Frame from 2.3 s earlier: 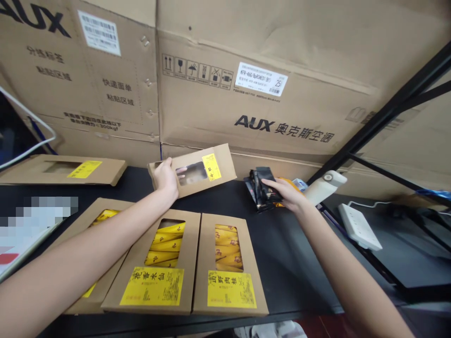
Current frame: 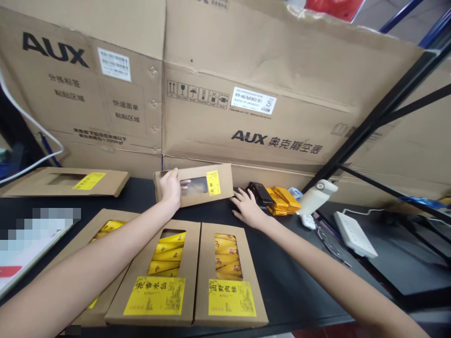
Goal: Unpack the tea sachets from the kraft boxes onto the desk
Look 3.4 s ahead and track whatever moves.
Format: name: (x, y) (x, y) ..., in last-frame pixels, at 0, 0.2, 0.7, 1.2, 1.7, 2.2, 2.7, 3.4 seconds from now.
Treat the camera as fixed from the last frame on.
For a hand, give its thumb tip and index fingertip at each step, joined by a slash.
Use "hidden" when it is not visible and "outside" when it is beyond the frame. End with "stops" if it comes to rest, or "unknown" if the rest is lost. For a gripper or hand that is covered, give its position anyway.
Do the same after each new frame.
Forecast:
empty kraft window box with yellow label: (197, 186) (197, 186) (209, 191) (222, 201) (234, 188) (240, 187) (235, 186) (218, 188)
left hand: (177, 169)/(180, 171) (177, 170)/(180, 172) (190, 170)/(192, 174) (209, 180)/(205, 183) (212, 187)/(206, 185) (218, 197)/(209, 208) (215, 185)/(217, 188) (210, 190)/(214, 182)
right hand: (235, 208)/(231, 197) (237, 204)/(234, 203) (250, 193)/(244, 188) (243, 203)/(243, 196) (255, 194)/(256, 190) (263, 197)/(263, 191) (258, 194)/(252, 190) (256, 194)/(250, 193)

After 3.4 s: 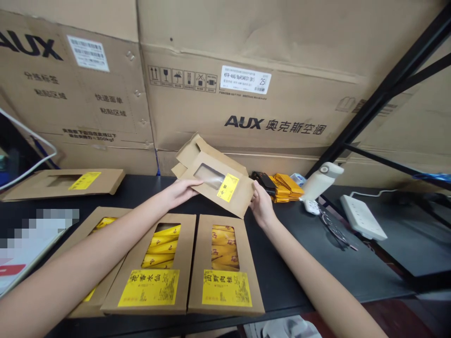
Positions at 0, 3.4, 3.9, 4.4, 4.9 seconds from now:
empty kraft window box with yellow label: (214, 178) (78, 188) (77, 178) (70, 174) (70, 174)
kraft window box of orange-yellow sachets: (224, 261) (229, 257) (231, 226) (231, 224) (218, 208)
left hand: (204, 181)/(208, 173) (105, 180)/(87, 175) (89, 163)/(73, 160) (207, 182)/(203, 176) (213, 192)/(208, 191)
right hand: (253, 182)/(248, 181) (225, 225)/(223, 214) (230, 202)/(234, 191) (233, 193)/(232, 193) (237, 192)/(234, 188)

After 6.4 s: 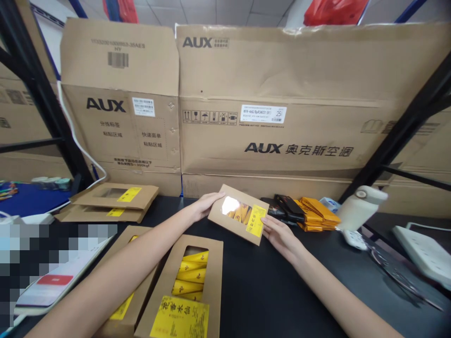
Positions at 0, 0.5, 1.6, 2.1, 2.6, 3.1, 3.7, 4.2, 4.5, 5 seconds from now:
kraft window box of orange-yellow sachets: (239, 214) (242, 215) (250, 214) (248, 215) (243, 216) (241, 215) (242, 217) (246, 219) (248, 219) (249, 217)
left hand: (227, 193)/(228, 197) (227, 193)/(229, 195) (225, 198)/(225, 193) (216, 199)/(220, 192) (205, 198)/(202, 195) (214, 209)/(214, 204) (210, 211)/(214, 207) (215, 193)/(220, 186) (216, 197)/(222, 189) (230, 207)/(221, 201)
right hand: (261, 218)/(258, 211) (261, 217)/(260, 212) (265, 216)/(269, 210) (265, 217)/(268, 210) (261, 221)/(266, 213) (279, 207)/(261, 212) (266, 225)/(262, 220) (269, 218)/(270, 207) (268, 217)/(268, 206) (271, 214)/(265, 216)

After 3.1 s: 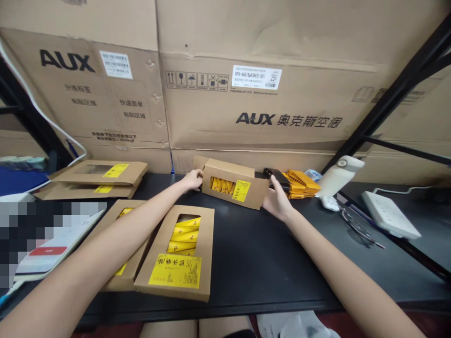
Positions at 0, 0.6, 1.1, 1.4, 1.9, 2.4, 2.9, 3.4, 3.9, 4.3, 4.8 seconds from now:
kraft window box of orange-yellow sachets: (233, 186) (234, 187) (237, 189) (239, 189) (240, 187) (243, 187) (244, 188) (244, 187) (243, 186) stops
left hand: (207, 182)/(207, 178) (202, 184)/(207, 181) (207, 167)/(212, 160) (208, 169)/(214, 162) (222, 179)/(213, 174) (224, 175)/(214, 178) (225, 181)/(213, 179) (224, 181)/(211, 180) (222, 178)/(210, 177) (222, 172)/(214, 174) (221, 169)/(212, 174)
right hand: (269, 175)/(252, 182) (255, 193)/(252, 189) (259, 185)/(261, 177) (258, 185)/(258, 176) (260, 183)/(255, 185) unknown

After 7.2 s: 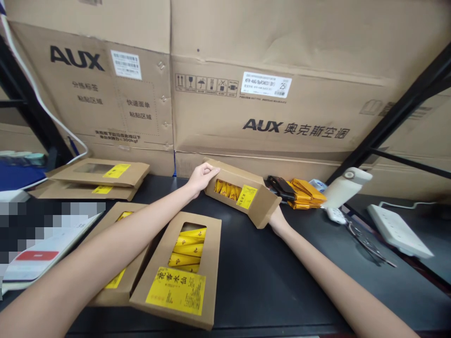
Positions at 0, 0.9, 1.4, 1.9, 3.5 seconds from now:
kraft window box of orange-yellow sachets: (239, 192) (245, 193) (249, 191) (246, 190) (256, 201)
left hand: (222, 170)/(213, 174) (221, 201)/(219, 193) (227, 196)/(219, 190) (225, 187)/(215, 187) (232, 186)/(226, 188)
right hand: (253, 203)/(253, 197) (261, 197)/(260, 196) (269, 194)/(269, 189) (260, 204)/(262, 188) unknown

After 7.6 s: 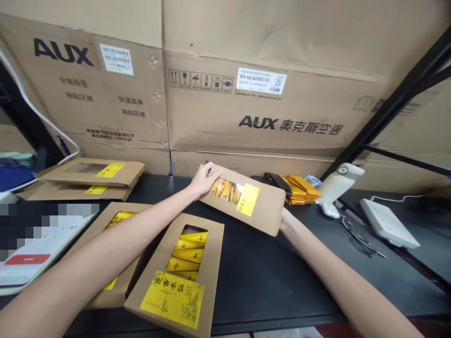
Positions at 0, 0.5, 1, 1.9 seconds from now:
kraft window box of orange-yellow sachets: (240, 196) (238, 194) (223, 173) (218, 164)
bunch of orange-yellow tea sachets: hidden (255, 226) (271, 198) (266, 198)
left hand: (223, 169)/(217, 174) (222, 169)/(216, 174) (204, 157)/(197, 163) (197, 155)/(192, 160)
right hand: (257, 193)/(255, 197) (256, 193)/(255, 195) (270, 185)/(261, 183) (258, 186)/(254, 186)

